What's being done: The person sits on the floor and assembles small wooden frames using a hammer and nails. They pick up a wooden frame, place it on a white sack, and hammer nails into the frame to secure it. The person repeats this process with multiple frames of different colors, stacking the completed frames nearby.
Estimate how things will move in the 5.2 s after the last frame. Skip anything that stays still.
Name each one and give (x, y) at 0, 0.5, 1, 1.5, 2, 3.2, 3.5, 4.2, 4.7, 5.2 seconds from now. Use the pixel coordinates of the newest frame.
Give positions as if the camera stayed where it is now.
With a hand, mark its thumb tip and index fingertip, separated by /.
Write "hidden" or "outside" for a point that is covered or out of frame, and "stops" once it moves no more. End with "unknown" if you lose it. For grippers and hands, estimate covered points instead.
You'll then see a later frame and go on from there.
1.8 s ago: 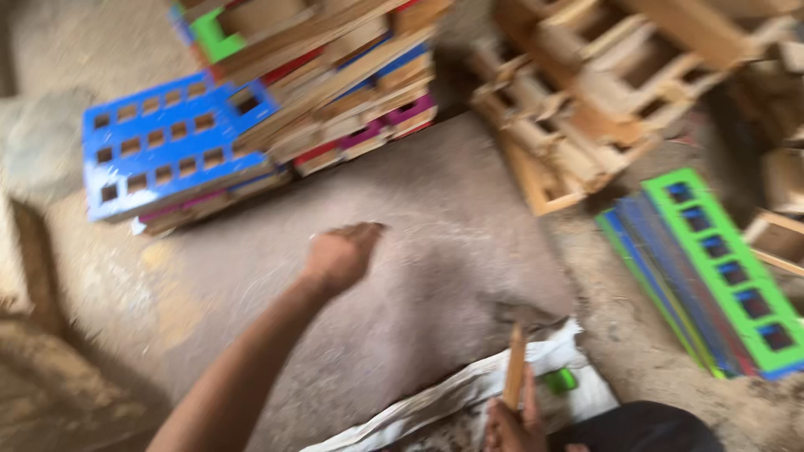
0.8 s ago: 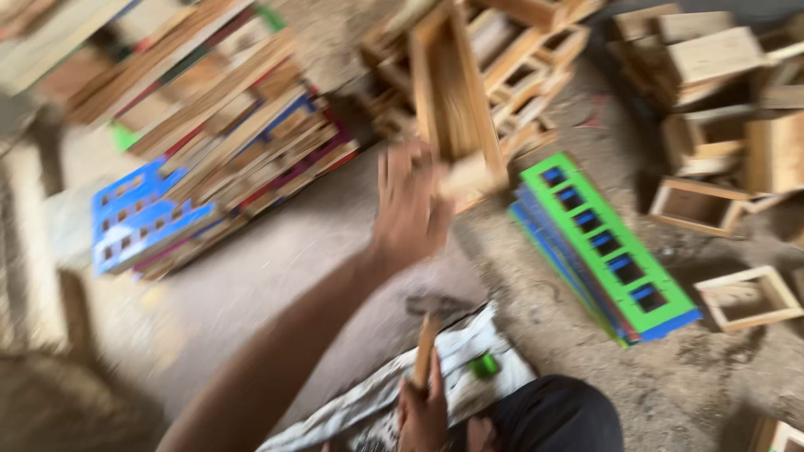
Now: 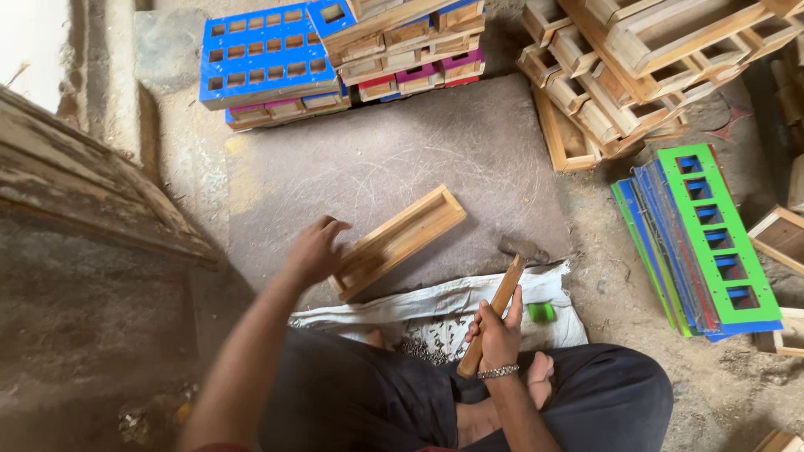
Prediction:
long wooden box frame: (397, 242) (389, 233) (386, 231) (383, 236) (400, 236) (438, 223) (421, 248) (410, 237) (408, 247) (415, 249)
wooden-handled hammer: (501, 301) (501, 299) (553, 220) (502, 264) (483, 320) (472, 296) (530, 295) (519, 288) stops
green plate with six square holes: (717, 232) (717, 232) (717, 232) (717, 232) (717, 232) (717, 232) (717, 232) (729, 226) (683, 205) (414, 251)
left hand: (344, 248)/(347, 234) (368, 244)/(367, 220) (366, 247)/(366, 218) (367, 251)/(365, 219) (341, 263)/(330, 249) (383, 259)/(376, 252) (361, 266)/(360, 268) (381, 267)/(388, 259) (382, 272)/(385, 268) (339, 246)/(334, 248)
right hand: (484, 303)/(515, 286) (484, 305)/(481, 291) (492, 282)/(508, 262) (469, 316)/(479, 307) (458, 355)/(467, 347) (443, 335)/(450, 331) (502, 299)/(510, 307) (688, 266)/(722, 259) (662, 270)/(686, 268) (446, 271)/(446, 254)

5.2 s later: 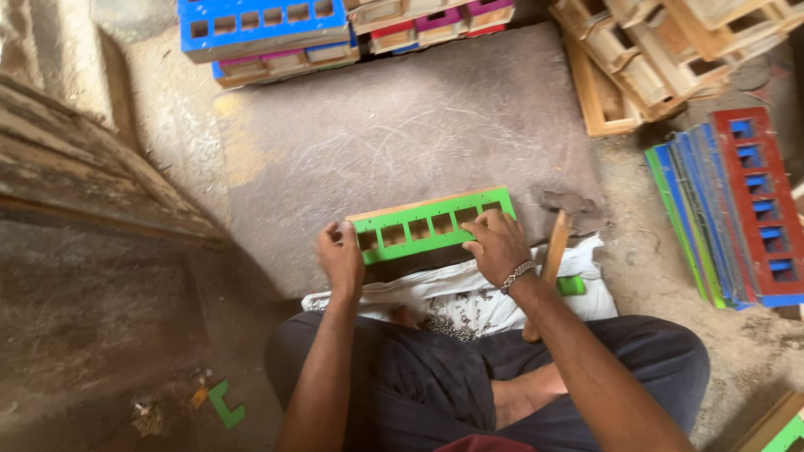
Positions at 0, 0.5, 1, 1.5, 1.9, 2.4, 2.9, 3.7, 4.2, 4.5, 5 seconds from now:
wooden-handled hammer: (553, 254) (553, 254) (553, 254) (553, 254) (553, 254) (553, 254) (552, 260) (558, 252) (555, 254) (551, 270) (561, 263)
small metal nail: hidden hidden hidden hidden hidden hidden hidden hidden (471, 291) (473, 270) (476, 234)
left hand: (345, 223)/(337, 225) (365, 237)/(341, 225) (373, 267)/(345, 207) (364, 255)/(356, 217) (376, 250)/(364, 240) (377, 251)/(363, 244) (432, 314)/(432, 303) (463, 316)/(467, 311) (466, 300)/(469, 289) (467, 295)/(468, 290) (464, 225)/(467, 217)
right hand: (467, 246)/(466, 227) (469, 243)/(499, 201) (502, 242)/(483, 181) (507, 228)/(472, 177) (494, 233)/(525, 171) (492, 233)/(525, 177) (534, 274)/(578, 242) (532, 263)/(564, 242) (531, 263)/(559, 245) (525, 269)/(539, 249) (538, 273)/(562, 255)

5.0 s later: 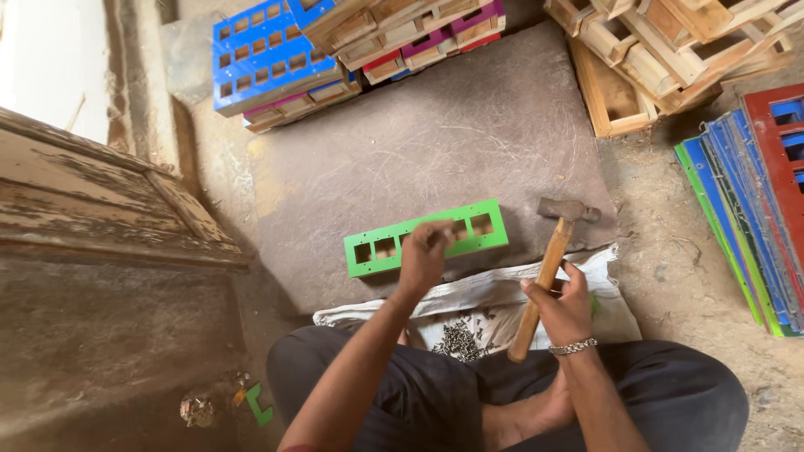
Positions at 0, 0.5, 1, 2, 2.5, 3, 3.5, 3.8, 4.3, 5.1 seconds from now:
wooden-handled hammer: (546, 274) (539, 270) (539, 264) (506, 237) (502, 236) (563, 207) (509, 212) (502, 223) (518, 237) (550, 290)
small metal nail: (460, 243) (460, 205) (467, 202) (472, 208) (472, 208) (474, 207) (474, 207) hidden hidden hidden
left hand: (446, 234)/(450, 226) (460, 206)/(459, 200) (466, 207)/(467, 203) (468, 213)/(448, 188) (466, 212)/(444, 191) (453, 210)/(441, 190) (451, 208)/(442, 197) (450, 209)/(439, 195) (455, 212)/(445, 196) (369, 275)/(350, 220)
right hand: (526, 284)/(562, 265) (521, 279)/(549, 260) (529, 269)/(534, 264) (509, 277)/(517, 233) (509, 278)/(513, 235) (535, 261)/(552, 235) (508, 259)/(515, 227) (509, 269)/(516, 228) (522, 278)/(532, 234) (540, 285)/(547, 285)

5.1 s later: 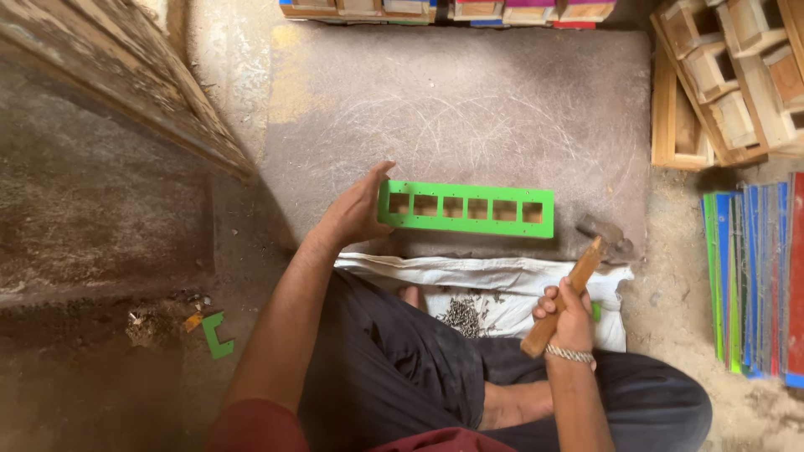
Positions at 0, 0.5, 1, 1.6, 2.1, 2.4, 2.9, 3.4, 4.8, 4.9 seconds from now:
long wooden box frame: (465, 212) (483, 220) (496, 211) stops
wooden-handled hammer: (574, 282) (578, 287) (579, 286) (582, 287) (583, 286) (583, 283) (584, 279) (585, 281) (469, 207) (469, 210)
green plate with six square holes: (465, 208) (483, 216) (496, 207) stops
small metal nail: hidden hidden hidden hidden (431, 206) (428, 185) (431, 181) stops
left hand: (389, 225)/(389, 159) (406, 238)/(403, 170) (451, 278)/(456, 268) (487, 299)/(479, 293) (429, 208)/(429, 203) (424, 186)/(427, 184) (428, 180)/(430, 178) (432, 186)/(435, 182) (431, 185)/(410, 160) (431, 185)/(411, 161)
right hand: (563, 276)/(566, 276) (568, 281)/(567, 283) (571, 283)/(568, 283) (574, 286)/(571, 287) (572, 284)/(571, 286) (572, 282)/(571, 284) (576, 280)/(574, 281) (581, 279)/(583, 273) (468, 252)/(474, 211) (468, 252)/(475, 211)

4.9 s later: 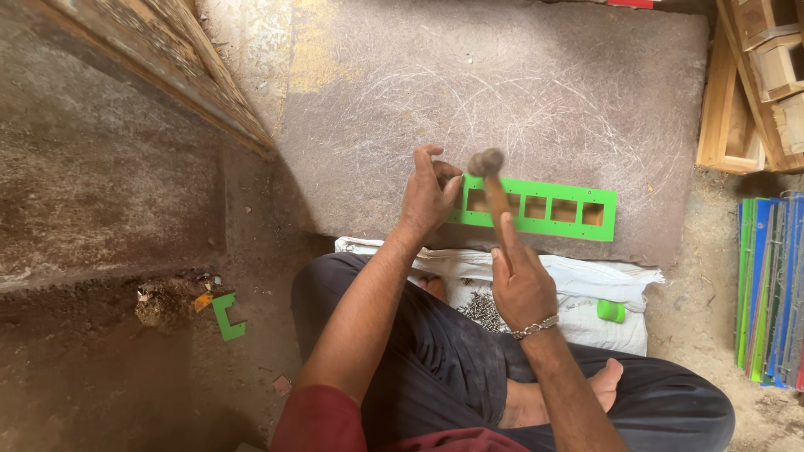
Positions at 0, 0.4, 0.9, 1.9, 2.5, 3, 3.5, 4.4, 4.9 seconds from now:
long wooden box frame: (526, 210) (526, 210) (526, 210) (526, 210) (534, 217) (501, 150) (468, 169) (486, 203) (486, 203)
wooden-handled hammer: (500, 210) (505, 208) (497, 211) (543, 189) (580, 279) (585, 307) (588, 305) (584, 301) (566, 302)
green plate with six square holes: (526, 207) (526, 207) (526, 207) (526, 207) (535, 214) (503, 147) (471, 165) (489, 199) (489, 199)
left hand: (457, 178)/(438, 150) (458, 177)/(437, 151) (458, 178)/(439, 151) (440, 175)/(432, 156) (471, 194)/(467, 163) (485, 220)/(457, 182) (459, 182)/(486, 143) (487, 326)/(492, 317) (484, 325)/(486, 320)
right hand: (494, 254)/(507, 212) (496, 253)/(511, 211) (495, 257)/(508, 214) (510, 242)/(538, 212) (542, 298)/(591, 271) (563, 309)/(607, 294) (570, 306)/(608, 290) (559, 306)/(610, 291) (548, 307)/(586, 285)

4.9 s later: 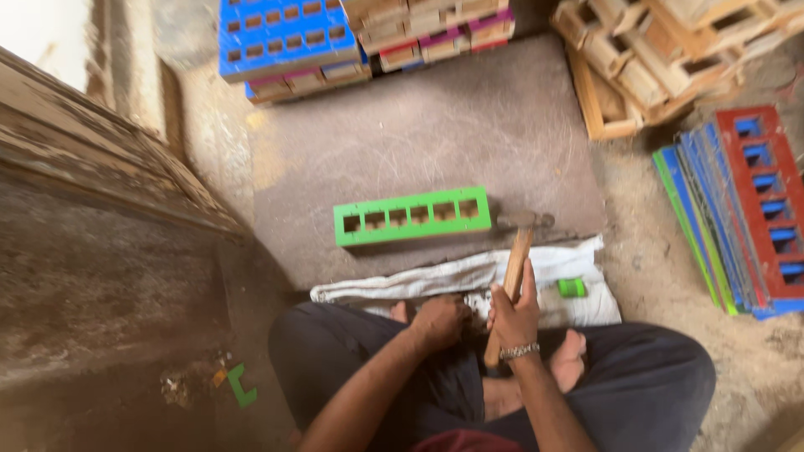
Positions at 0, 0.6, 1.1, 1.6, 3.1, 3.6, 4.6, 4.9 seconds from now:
wooden-handled hammer: (513, 279) (515, 278) (517, 277) (518, 273) (491, 215) (493, 214) (486, 214) (523, 268)
left hand: (463, 325)/(466, 321) (458, 325)/(468, 321) (464, 305)/(467, 303) (456, 189)/(460, 182) (461, 194)/(443, 173) (456, 195)/(439, 171) (447, 192)/(439, 178) (447, 192)/(436, 171)
right hand: (495, 287)/(528, 260) (496, 283)/(530, 257) (499, 284)/(532, 258) (502, 280)/(532, 254) (491, 258)/(499, 217) (491, 255)/(500, 215) (481, 254)/(494, 217) (503, 280)/(539, 253)

